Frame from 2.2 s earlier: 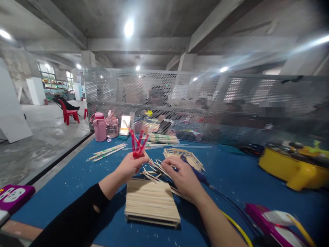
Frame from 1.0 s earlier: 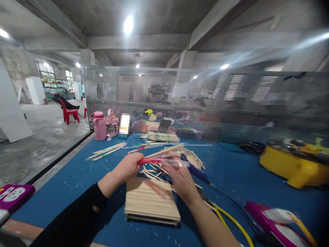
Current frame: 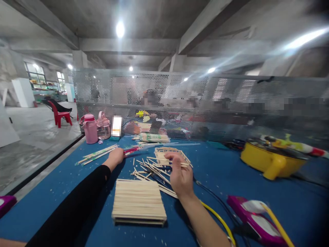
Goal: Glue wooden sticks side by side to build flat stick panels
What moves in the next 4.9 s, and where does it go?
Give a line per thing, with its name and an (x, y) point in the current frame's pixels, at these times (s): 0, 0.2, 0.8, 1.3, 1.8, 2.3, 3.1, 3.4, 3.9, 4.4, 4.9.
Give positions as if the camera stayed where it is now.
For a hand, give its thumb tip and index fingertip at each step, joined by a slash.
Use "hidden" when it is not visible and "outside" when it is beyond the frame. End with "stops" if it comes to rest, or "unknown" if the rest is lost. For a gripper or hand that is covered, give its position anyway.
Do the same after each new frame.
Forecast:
bunch of red and clear plastic wrappers: (132, 150) (129, 152) (117, 143) (120, 144) (106, 137) (130, 150) (97, 142) (100, 147) (103, 148) (113, 140) (116, 144)
pair of wooden chopsticks: (172, 163) (171, 163) (156, 167) hidden hidden hidden hidden hidden hidden hidden hidden
pair of wooden chopsticks: hidden hidden (124, 142) (127, 149) (123, 159) (134, 140) (162, 153) (153, 168) hidden hidden hidden
left hand: (127, 155)/(125, 152) (125, 158)/(123, 156) (126, 154)/(123, 160) (134, 159)/(134, 162) (120, 145)/(125, 148) (138, 158)/(143, 167) (95, 151)/(93, 152) (97, 157)/(94, 154) (98, 156)/(96, 154) (127, 147)/(123, 155) (130, 149)/(134, 153)
right hand: (178, 155)/(167, 158) (181, 149)/(172, 156) (163, 153)/(163, 163) (150, 165)/(150, 169) (134, 174)/(138, 188) (138, 168)/(136, 178) (170, 151)/(168, 160) (163, 164)/(163, 166) (163, 171)/(164, 173) (142, 166)/(143, 175) (135, 169)/(138, 186)

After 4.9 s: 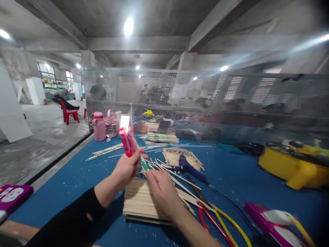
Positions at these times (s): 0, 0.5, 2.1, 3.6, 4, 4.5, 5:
bunch of red and clear plastic wrappers: (127, 143) (149, 157) hidden (142, 146) (155, 167) (96, 132) (110, 145)
pair of wooden chopsticks: (142, 159) (167, 157) hidden hidden hidden hidden hidden
pair of wooden chopsticks: hidden hidden hidden (144, 141) (172, 160) (173, 163) hidden
left hand: (143, 149)/(145, 153) (148, 170)/(149, 177) unknown
right hand: (147, 170)/(150, 186) (168, 155)/(163, 160) (177, 183)/(178, 182) (151, 166)/(154, 178) (176, 152)/(169, 159) (184, 156)/(185, 159) (179, 177)/(182, 182)

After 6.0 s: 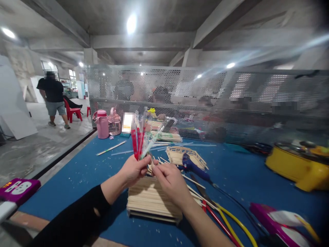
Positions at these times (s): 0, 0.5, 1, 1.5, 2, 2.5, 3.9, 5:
bunch of red and clear plastic wrappers: (140, 141) (142, 143) (156, 166) (158, 172) (148, 167) (150, 168) (137, 137) (166, 176)
pair of wooden chopsticks: (149, 155) (147, 135) (174, 156) (178, 161) (165, 165) hidden hidden hidden
pair of wooden chopsticks: (111, 148) (111, 148) (111, 148) (111, 148) (111, 148) (111, 148) (150, 152) (180, 157)
left hand: (150, 152)/(153, 157) (156, 155)/(157, 159) (141, 169)/(144, 173) (141, 166)/(151, 166) (133, 156)/(139, 157) (137, 161)/(141, 160) (151, 149)/(152, 157) (149, 171)/(150, 177)
right hand: (151, 167)/(153, 181) (152, 163)/(150, 177) (187, 151)/(178, 155) (178, 155)/(178, 158) (169, 163)/(165, 165) (164, 171)/(163, 177) (153, 167)/(156, 179) (178, 157)/(171, 155)

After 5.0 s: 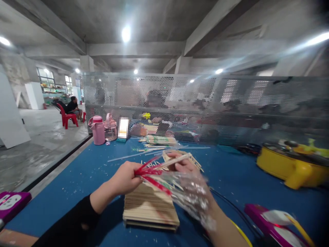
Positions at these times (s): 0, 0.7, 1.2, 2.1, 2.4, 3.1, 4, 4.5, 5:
bunch of red and clear plastic wrappers: (162, 181) (141, 156) (141, 152) (141, 143) (146, 144) (154, 159) (156, 166) (147, 158) (152, 169)
pair of wooden chopsticks: (172, 161) (191, 158) hidden hidden hidden hidden hidden hidden hidden
left hand: (144, 176)/(146, 183) (128, 163)/(132, 162) unknown
right hand: (172, 161)/(166, 159) (203, 150)/(195, 156) (173, 176)/(171, 176) (145, 158)/(146, 157) (144, 162)/(147, 162) (141, 178)/(145, 172) (150, 155)/(148, 165) (155, 164)/(151, 159) (155, 156)/(153, 160)

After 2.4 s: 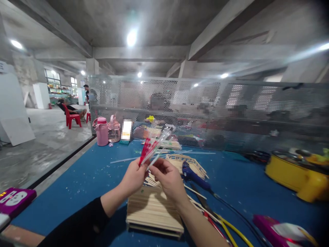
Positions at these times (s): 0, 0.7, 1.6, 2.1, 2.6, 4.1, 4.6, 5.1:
bunch of red and clear plastic wrappers: (151, 148) (159, 163) (160, 169) (151, 162) (157, 173) (145, 168) (151, 173) (145, 172)
left hand: (153, 159)/(149, 167) (146, 171)/(148, 170) (150, 173)/(157, 169) (143, 165)/(146, 165) (153, 179)/(156, 177) (149, 164)/(149, 162) (150, 179)/(149, 181) (148, 172)/(145, 180)
right hand: (148, 165)/(151, 165) (146, 181)/(149, 176) (154, 159)/(152, 169) (160, 168)/(156, 163) (160, 160)/(157, 163) (164, 158)/(162, 161) (152, 163)/(148, 168) (150, 168)/(153, 166)

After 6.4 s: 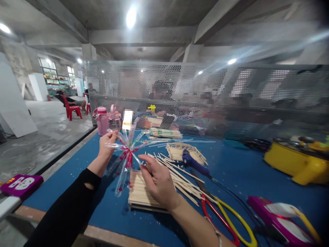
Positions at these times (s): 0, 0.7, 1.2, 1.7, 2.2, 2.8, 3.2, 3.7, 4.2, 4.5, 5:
bunch of red and clear plastic wrappers: (127, 152) (124, 139) (112, 139) stops
pile of loose wooden sticks: (179, 180) (179, 180) (179, 180) (179, 180) (179, 180) (179, 180) (179, 180) (163, 165) (162, 162) (157, 160) (154, 161)
left hand: (118, 132)/(120, 135) (108, 134)/(110, 136) (106, 136)/(105, 136) (123, 141)/(124, 140) (136, 163)/(131, 172) (135, 163)/(127, 174) (134, 162)/(130, 175) stops
right hand: (143, 167)/(135, 157) (173, 149)/(170, 143) (169, 150)/(168, 144) (213, 141)/(212, 139) (180, 188)/(170, 178) (185, 191)/(178, 173) (190, 172)/(189, 178) (175, 180)/(177, 163) (172, 173)/(165, 171) (171, 180)/(166, 179) (168, 180)/(167, 182)

